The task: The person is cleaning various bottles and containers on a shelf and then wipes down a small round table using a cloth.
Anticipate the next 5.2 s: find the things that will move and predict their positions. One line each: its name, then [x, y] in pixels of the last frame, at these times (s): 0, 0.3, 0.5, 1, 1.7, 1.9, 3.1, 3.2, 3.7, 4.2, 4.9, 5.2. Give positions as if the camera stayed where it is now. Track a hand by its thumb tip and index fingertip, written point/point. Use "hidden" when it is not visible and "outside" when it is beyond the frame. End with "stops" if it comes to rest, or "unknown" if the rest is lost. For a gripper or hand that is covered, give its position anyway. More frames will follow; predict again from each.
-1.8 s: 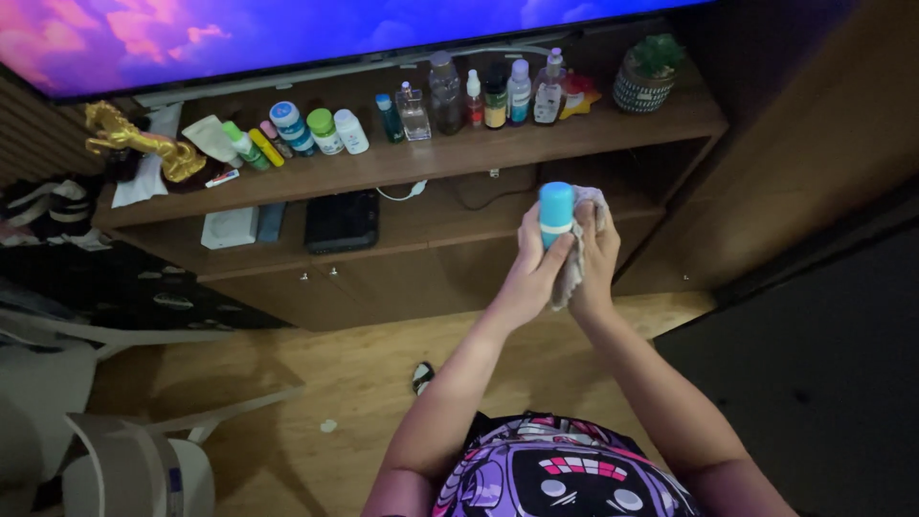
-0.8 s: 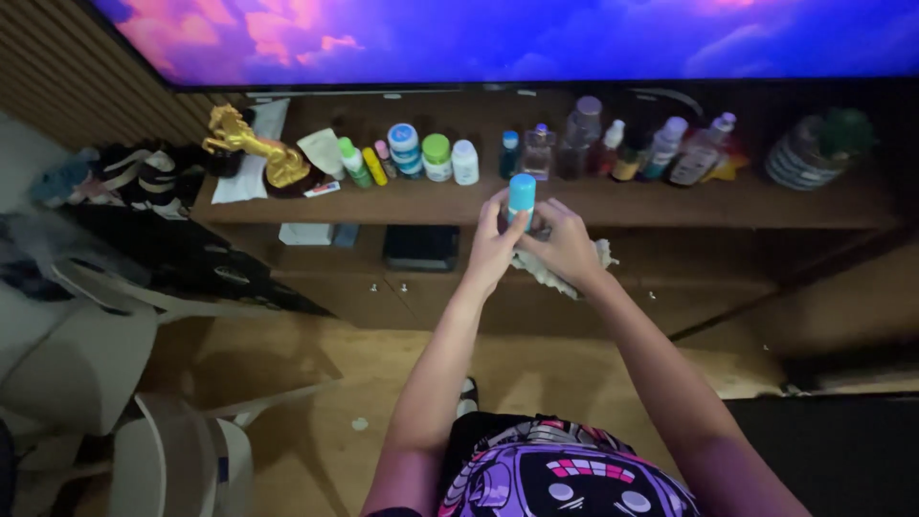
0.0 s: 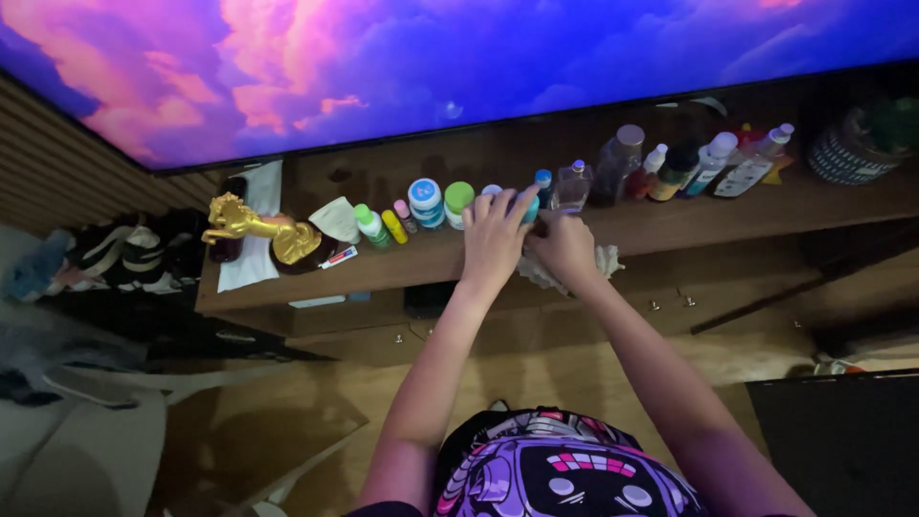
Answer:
white cleaning cloth: [553, 273] [550, 276] [552, 269] [553, 260] [803, 266] [757, 276] [871, 375] [856, 372] [887, 386] [895, 399] [859, 405] [863, 411]
dark teal bottle with blue cap: [543, 188] [543, 188] [543, 188] [551, 198] [658, 247] [739, 218] [800, 326] [790, 327] [843, 350] [850, 383] [788, 349] [811, 371]
left hand: [531, 226]/[537, 187] [533, 220]/[532, 185] [530, 220]/[529, 184] [519, 222]/[528, 178] [639, 231]/[667, 229] [690, 259]/[683, 237] [853, 342]/[792, 296] [856, 344]/[810, 306] [916, 402]/[827, 312] outside/[897, 375] [787, 354]/[772, 311] [783, 367]/[806, 325]
right hand: [527, 238]/[536, 227] [532, 238]/[540, 234] [541, 228]/[555, 219] [547, 208]/[554, 178] outside/[879, 218] [728, 292]/[790, 232] [862, 349]/[849, 335] [855, 344]/[853, 339] [869, 348]/[859, 324] [889, 325]/[874, 342] [799, 411]/[837, 353] [821, 410]/[833, 365]

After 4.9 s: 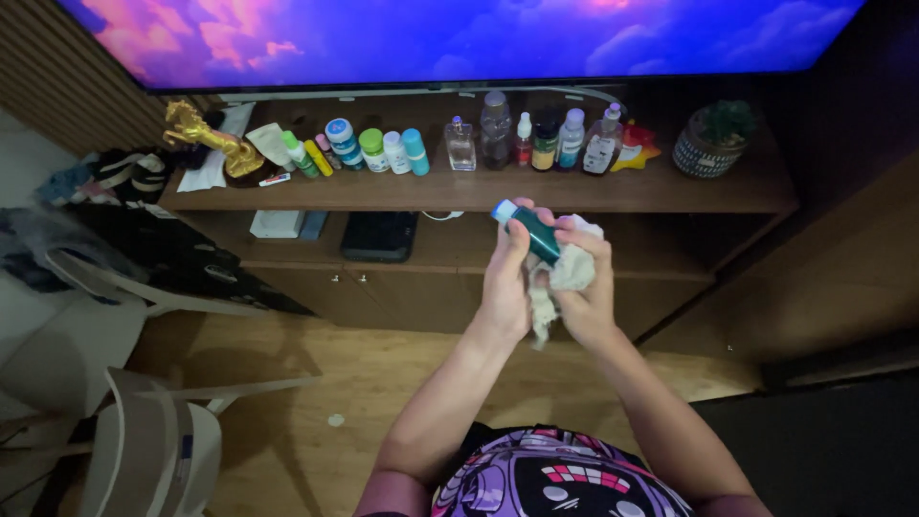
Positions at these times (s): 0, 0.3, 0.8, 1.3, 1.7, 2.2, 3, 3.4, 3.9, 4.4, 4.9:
white cleaning cloth: [566, 273] [570, 278] [549, 260] [516, 219] [479, 238] [454, 222] [454, 208] [459, 210] [487, 192] [506, 182] [525, 200]
dark teal bottle with blue cap: [528, 231] [525, 236] [538, 235] [487, 239] [436, 185] [431, 163] [442, 163] stops
square glass perfume bottle: [461, 146] [461, 146] [461, 146] [461, 146] [461, 146] [461, 146] [461, 146] [461, 146] [466, 148] [481, 167] [505, 203]
left hand: [507, 220]/[522, 204] [487, 217]/[520, 200] [528, 247]/[534, 214] [503, 245]/[487, 209] [453, 189]/[438, 166] [437, 167]/[435, 150] [439, 176]/[435, 169] [436, 176]/[436, 169] [463, 159]/[454, 123] [477, 176]/[478, 152] [512, 205]/[511, 183]
right hand: [529, 276]/[555, 233] [543, 276]/[555, 244] [563, 240]/[566, 208] [504, 208]/[508, 200] [458, 215]/[477, 203] [448, 196]/[460, 182] [446, 190]/[461, 175] [451, 197]/[465, 185] [479, 172]/[494, 166] [510, 158]/[525, 153] [526, 175]/[515, 186]

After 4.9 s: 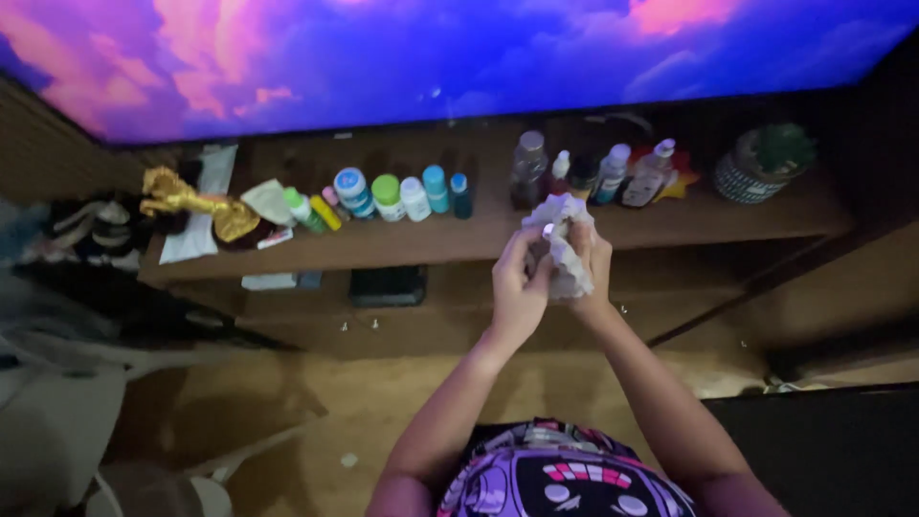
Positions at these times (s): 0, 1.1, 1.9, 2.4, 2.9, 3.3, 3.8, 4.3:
white cleaning cloth: [566, 247] [720, 301] [683, 345] [740, 338] [743, 336] [737, 303] [666, 345] [721, 314]
square glass perfume bottle: [543, 250] [604, 290] [659, 299] [694, 330] [685, 361] [673, 347] [640, 277] [666, 310]
left hand: [553, 255]/[552, 233] [587, 255]/[607, 247] [627, 306]/[625, 242] [697, 361]/[663, 293] [673, 341]/[645, 271] [720, 350]/[654, 269] [655, 285]/[642, 270] [673, 315]/[659, 272]
right hand: [568, 221]/[551, 229] [696, 310]/[712, 286] [663, 419]/[652, 309] [761, 347]/[698, 326] [740, 316]/[753, 259] [766, 271]/[730, 254] [651, 352]/[673, 269] [774, 283]/[726, 259]

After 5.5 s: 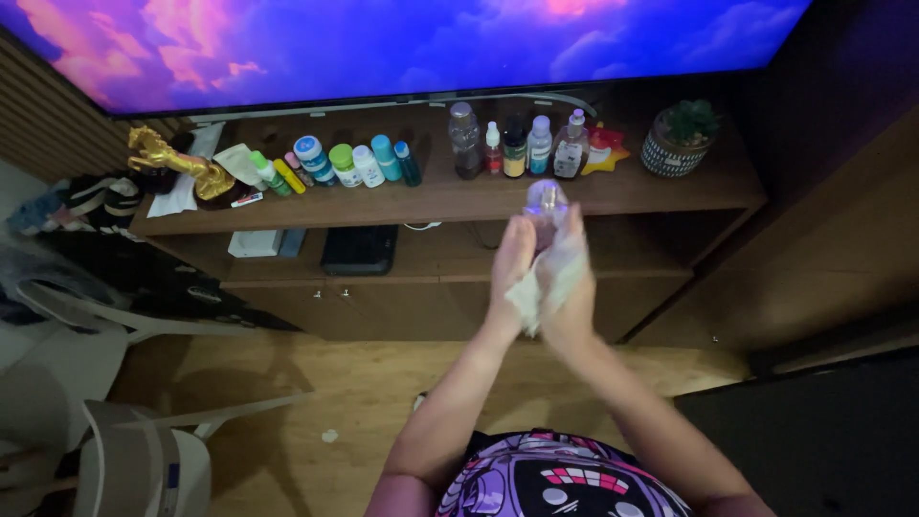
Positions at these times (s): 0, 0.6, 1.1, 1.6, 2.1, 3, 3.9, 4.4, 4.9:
white cleaning cloth: [547, 280] [572, 246] [518, 284] [483, 254] [461, 221] [455, 211] [505, 194] [517, 203] [577, 227]
square glass perfume bottle: [546, 218] [547, 240] [493, 225] [449, 209] [439, 170] stops
large clear bottle with gold cap: [465, 141] [465, 141] [465, 141] [465, 141] [465, 141] [465, 141] [485, 138] [484, 173] [535, 238]
left hand: [531, 220]/[558, 226] [558, 252]/[556, 246] [478, 212]/[494, 231] [459, 216]/[444, 200] [448, 175]/[437, 156] [439, 191]/[434, 183] [492, 148]/[481, 111] [503, 158]/[489, 119] [513, 176]/[525, 153]
right hand: [557, 256]/[571, 207] [579, 213]/[569, 187] [498, 265]/[513, 224] [484, 249]/[478, 223] [465, 205]/[467, 182] [460, 206]/[461, 182] [513, 171]/[534, 157] [508, 216]/[555, 158] [550, 190]/[544, 184]

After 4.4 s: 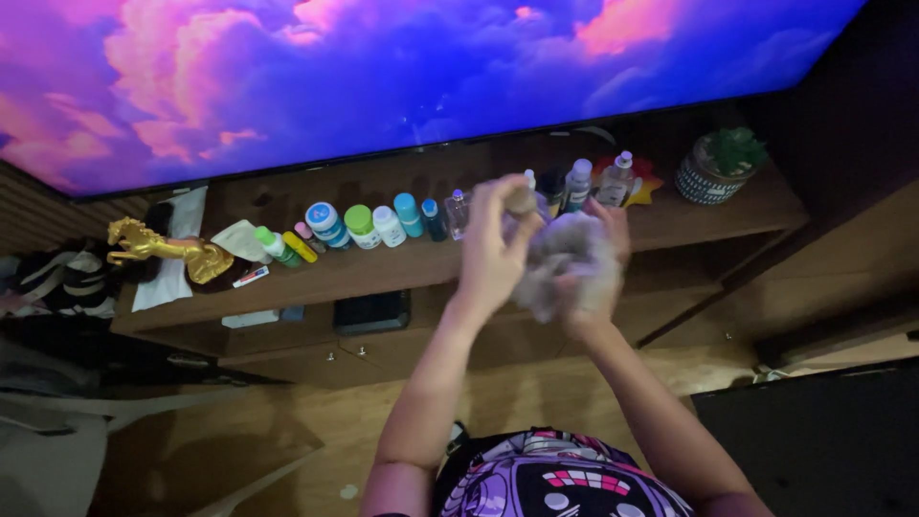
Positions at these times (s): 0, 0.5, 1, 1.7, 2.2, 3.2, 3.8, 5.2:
white cleaning cloth: [566, 263] [637, 285] [656, 339] [686, 341] [712, 312] [696, 340] [692, 352] [683, 381]
large clear bottle with gold cap: [523, 230] [589, 299] [615, 309] [639, 330] [647, 362] [658, 354] [582, 316] [672, 316]
left hand: [547, 216]/[530, 177] [570, 244]/[578, 214] [599, 282]/[603, 245] [673, 344]/[615, 278] [704, 396]/[630, 323] [722, 396]/[650, 327] [579, 298]/[589, 290] [668, 345]/[641, 283]
right hand: [562, 282]/[601, 208] [605, 249]/[591, 237] [614, 341]/[638, 256] [738, 362]/[704, 257] [713, 289]/[711, 287] [718, 291]/[664, 308] [761, 334]/[728, 299] [728, 326]/[693, 275]

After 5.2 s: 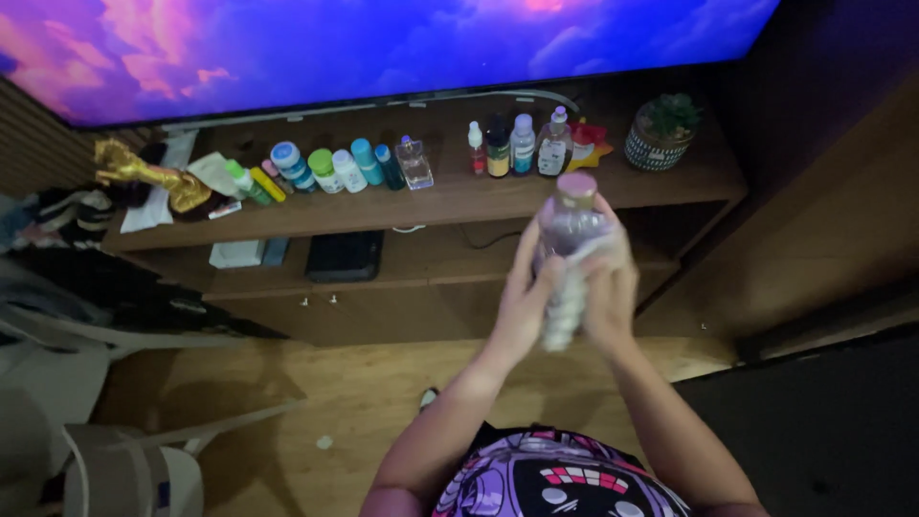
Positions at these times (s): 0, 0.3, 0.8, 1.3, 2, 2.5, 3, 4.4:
white cleaning cloth: [574, 290] [583, 282] [556, 303] [581, 290] [617, 296] [524, 302] [481, 241] [477, 204]
large clear bottle with gold cap: [574, 237] [590, 224] [516, 210] [562, 232] [576, 272] [467, 220] [454, 180] [446, 153]
left hand: [563, 257]/[549, 207] [567, 270]/[562, 218] [554, 242]/[503, 196] [556, 278]/[543, 236] [593, 319]/[559, 239] [495, 233]/[446, 205] [465, 201]/[433, 182] [462, 206]/[448, 189]
right hand: [608, 234]/[591, 198] [591, 235]/[596, 218] [581, 304]/[568, 239] [591, 227]/[591, 191] [637, 201]/[588, 234] [492, 275]/[491, 225] [458, 206]/[470, 179] [477, 157]/[484, 149]

